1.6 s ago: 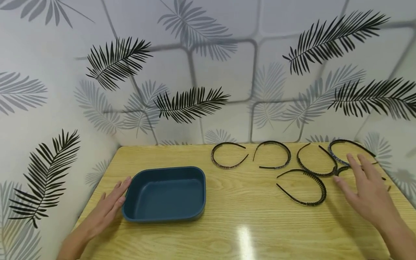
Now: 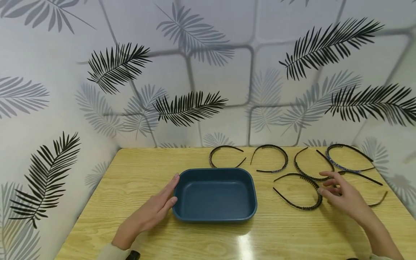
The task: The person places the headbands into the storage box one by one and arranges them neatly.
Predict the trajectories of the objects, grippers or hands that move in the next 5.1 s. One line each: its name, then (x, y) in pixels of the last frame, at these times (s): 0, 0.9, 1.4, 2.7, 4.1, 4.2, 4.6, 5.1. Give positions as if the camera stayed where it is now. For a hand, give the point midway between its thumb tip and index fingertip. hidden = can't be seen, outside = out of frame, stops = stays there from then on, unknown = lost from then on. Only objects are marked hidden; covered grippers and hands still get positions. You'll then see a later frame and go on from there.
blue plastic storage box: (214, 195) (233, 192) stops
black toothed headband: (298, 191) (298, 191) (298, 191) (299, 188) (290, 167) (288, 166) (280, 163) (268, 166)
left hand: (181, 182) (198, 178) stops
right hand: (310, 177) (307, 183) (306, 185) (308, 182) (302, 158) (301, 158) (293, 155) (283, 157)

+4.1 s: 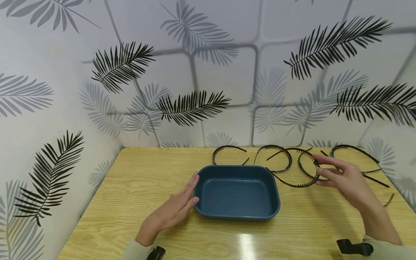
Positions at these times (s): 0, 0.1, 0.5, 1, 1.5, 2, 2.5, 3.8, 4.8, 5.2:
black toothed headband: (294, 168) (292, 167) (284, 163) (272, 166) (258, 168) (248, 173) (238, 180) (225, 192) (222, 194) (222, 195)
right hand: (307, 159) (305, 158) (298, 156) (287, 157) (273, 160) (264, 165) (255, 170) (241, 178) (241, 183) (241, 183)

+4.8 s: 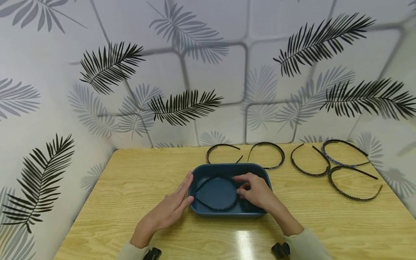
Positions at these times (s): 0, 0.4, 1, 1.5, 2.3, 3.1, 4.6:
right hand: (235, 181) (235, 181) (235, 176) (246, 167) (266, 157) (277, 159) (273, 159)

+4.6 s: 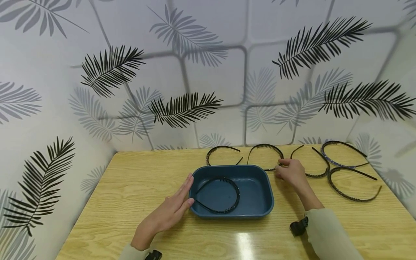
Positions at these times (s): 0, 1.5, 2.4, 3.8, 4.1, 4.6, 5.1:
dark toothed headband with purple trim: (266, 157) (269, 158) (274, 148) (255, 154) (249, 159) (241, 165) (233, 170)
right hand: (273, 161) (279, 154) (286, 147) (268, 151) (262, 154) (254, 158) (248, 161)

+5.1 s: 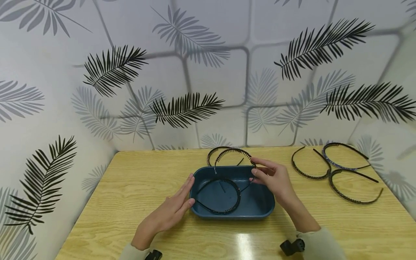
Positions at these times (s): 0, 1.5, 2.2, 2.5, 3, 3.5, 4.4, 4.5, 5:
dark toothed headband with purple trim: (234, 170) (220, 188) (219, 192) stops
right hand: (249, 162) (235, 175) (233, 178) (231, 179) (231, 180) stops

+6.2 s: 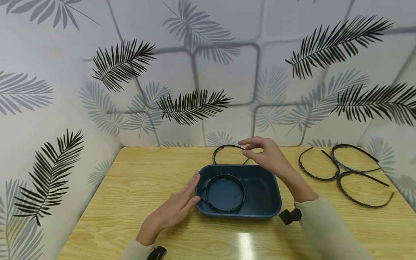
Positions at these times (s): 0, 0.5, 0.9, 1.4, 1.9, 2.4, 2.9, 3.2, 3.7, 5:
dark patterned toothed headband: (231, 156) (231, 156) (231, 156) (231, 156) (231, 156) (229, 157) (228, 156) (226, 155) (226, 155) (226, 144)
right hand: (240, 147) (234, 136) (235, 135) (236, 141) (237, 146) (237, 149) (239, 149) (237, 147) (239, 148) (242, 140)

